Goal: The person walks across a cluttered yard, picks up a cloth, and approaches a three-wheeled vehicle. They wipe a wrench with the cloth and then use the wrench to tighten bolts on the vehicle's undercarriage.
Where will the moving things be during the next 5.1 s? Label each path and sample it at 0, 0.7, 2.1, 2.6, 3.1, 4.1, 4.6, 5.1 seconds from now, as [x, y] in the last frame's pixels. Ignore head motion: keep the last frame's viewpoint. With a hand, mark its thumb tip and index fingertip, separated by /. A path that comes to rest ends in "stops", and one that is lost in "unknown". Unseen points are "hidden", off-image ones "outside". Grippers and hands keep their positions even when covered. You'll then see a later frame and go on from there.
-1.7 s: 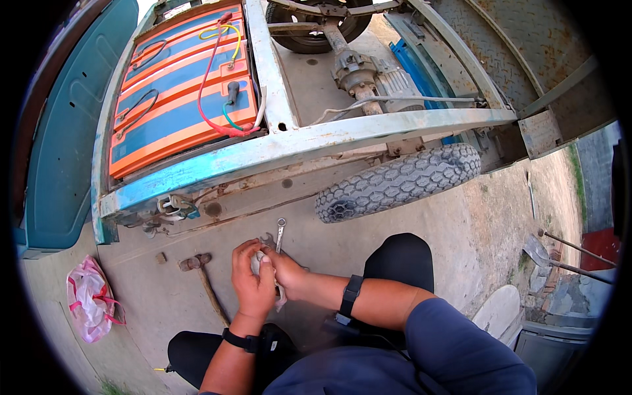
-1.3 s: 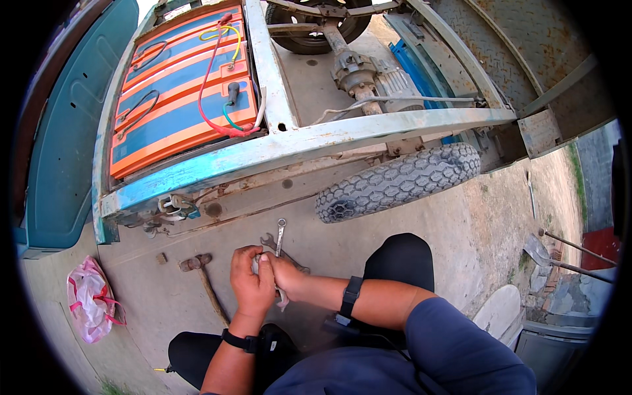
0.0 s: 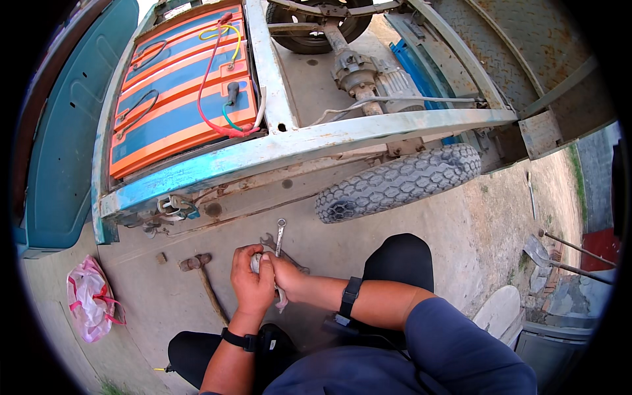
white and pink cloth: [269, 277] [267, 278] [262, 273] [279, 308] [299, 315] [283, 309] stops
large silver combination wrench: [279, 239] [279, 239] [279, 239] [279, 239] [278, 248] [247, 294] [213, 263] [196, 280]
left hand: [262, 259]/[260, 250] [260, 256]/[257, 251] [241, 249]/[245, 245] [279, 295]/[269, 288] [298, 298]/[290, 290] [246, 298]/[241, 295] [211, 273]/[213, 277] [223, 288]/[228, 287]
right hand: [265, 251]/[257, 269] [265, 251]/[259, 269] [255, 260]/[258, 262] [288, 291]/[298, 277] [280, 249]/[292, 249] [259, 298]/[262, 293] [298, 269]/[305, 258] [292, 260]/[292, 264]

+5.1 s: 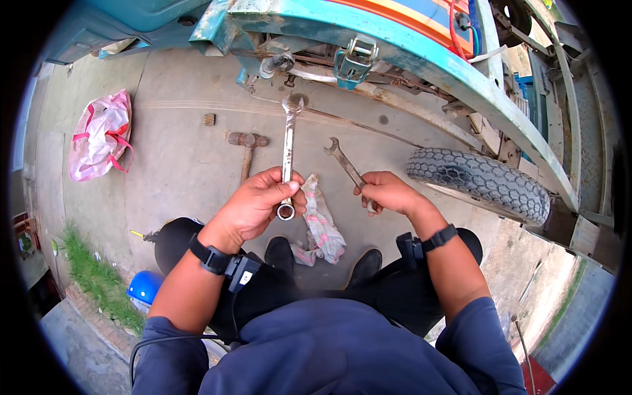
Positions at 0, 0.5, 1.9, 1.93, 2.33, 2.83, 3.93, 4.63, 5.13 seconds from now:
large silver combination wrench: [288, 156] [303, 141] [323, 150] [321, 149] [318, 152] [313, 153] stops
rusty open-ended wrench: [353, 174] [394, 148] [374, 183] [379, 182] [414, 130] [408, 109] [378, 87] stops
left hand: [296, 180]/[300, 183] [316, 152]/[319, 155] [339, 162]/[343, 162] [337, 161]/[341, 162] [332, 163]/[338, 164] [327, 162]/[331, 165] [318, 170]/[322, 171] stops
right hand: [363, 191]/[358, 195] [427, 179]/[420, 165] [367, 192]/[366, 188] [371, 188]/[370, 183] [404, 135]/[403, 128] [428, 114]/[416, 110] [370, 74]/[353, 75] stops

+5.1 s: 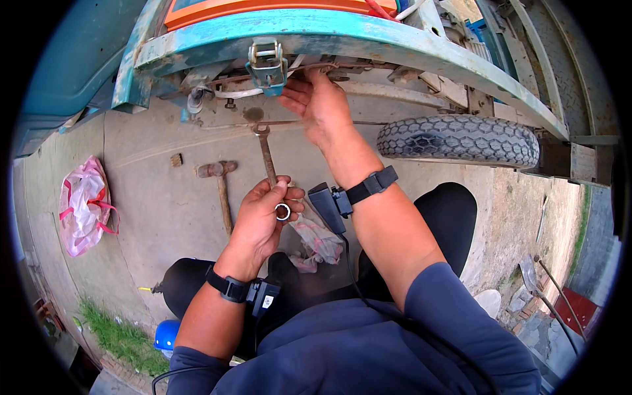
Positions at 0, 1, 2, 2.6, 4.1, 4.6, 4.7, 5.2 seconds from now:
large silver combination wrench: [270, 170] [272, 169] [272, 167] [274, 169] [252, 168] [253, 167] [251, 166] [245, 166]
left hand: [284, 181]/[289, 180] [286, 180]/[291, 179] [287, 177]/[292, 177] [287, 180]/[294, 179] [262, 174]/[273, 178] [264, 173]/[274, 177] [262, 172]/[273, 176] [255, 172]/[269, 176]
right hand: [312, 68]/[295, 73] [300, 62]/[286, 68] [316, 63]/[304, 68] [327, 60]/[326, 73] [332, 63]/[326, 83] [322, 53]/[321, 71] [320, 51]/[322, 69] [331, 65]/[328, 89]

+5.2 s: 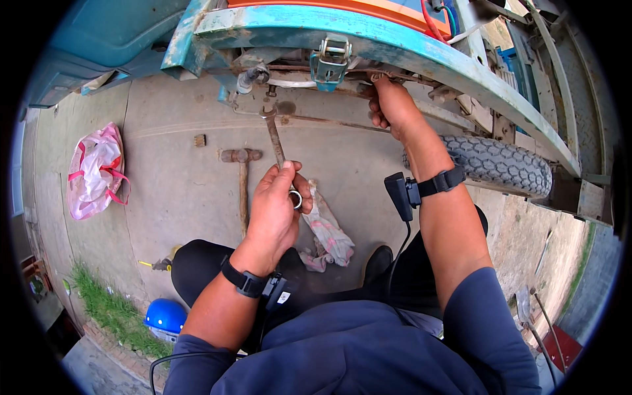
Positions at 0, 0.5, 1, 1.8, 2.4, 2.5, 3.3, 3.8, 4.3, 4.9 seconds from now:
large silver combination wrench: [279, 155] [282, 147] [312, 139] [318, 139] [300, 141] [303, 141] [327, 139] [340, 118] [352, 122] [340, 127]
left hand: [289, 162]/[301, 169] [289, 160]/[303, 165] [310, 167]/[304, 167] [317, 169]/[314, 167] [302, 172]/[304, 173] unknown
right hand: [374, 72]/[366, 95] [376, 74]/[367, 95] [370, 75]/[369, 88] [372, 64]/[363, 65] [363, 59]/[358, 50] [365, 61]/[358, 54] [374, 80]/[366, 79] [379, 80]/[364, 79] [384, 77]/[365, 78] [385, 74]/[368, 82]

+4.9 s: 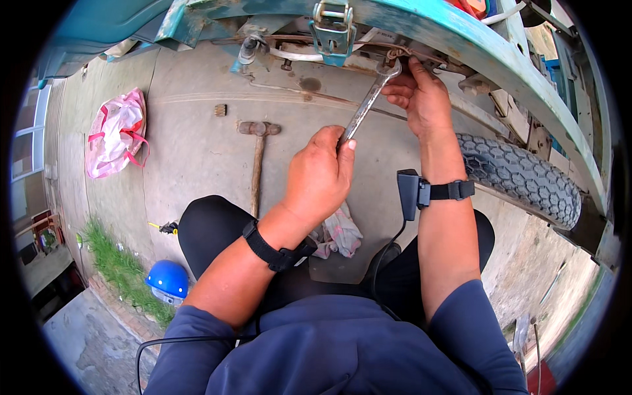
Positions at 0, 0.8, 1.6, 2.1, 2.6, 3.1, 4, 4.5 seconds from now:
large silver combination wrench: [362, 111] [297, 130] [271, 177] [181, 162] [203, 174] [209, 173] stops
small silver wrench: hidden hidden [228, 222] [228, 222] [228, 222] [225, 217] [260, 148] [370, 98]
left hand: [351, 143]/[342, 138] [297, 140]/[311, 145] [260, 181]/[259, 175] [182, 168]/[184, 165] [209, 197]/[205, 195] [234, 223]/[230, 227] [238, 159]/[245, 171] [370, 102]/[375, 106]
right hand: [414, 57]/[395, 65] [409, 68]/[400, 84] [409, 64]/[402, 81] [421, 63]/[415, 80] [435, 64]/[428, 75] [423, 65]/[415, 81] [407, 65]/[399, 82] [405, 62]/[394, 79]

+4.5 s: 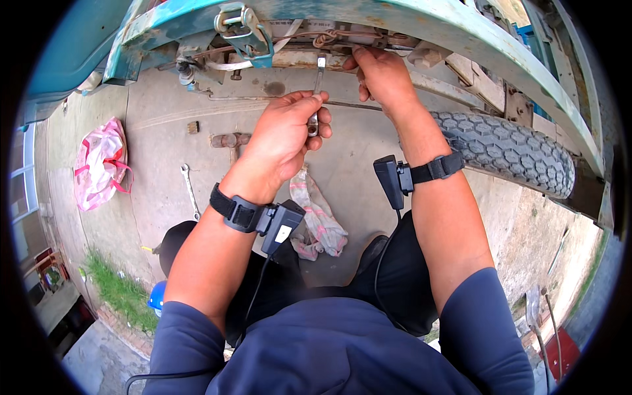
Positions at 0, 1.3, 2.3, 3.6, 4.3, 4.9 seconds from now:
small silver wrench: [318, 93] [327, 80] stops
left hand: [320, 97]/[329, 99] [330, 76]/[335, 77] [249, 88]/[279, 91] [235, 87]/[257, 90] [198, 135]/[194, 144] [210, 205]/[208, 206]
right hand: [356, 49]/[349, 69] [356, 53]/[355, 70] [358, 53]/[357, 71] [357, 53]/[359, 72] [357, 53]/[361, 72] [369, 53]/[375, 70]

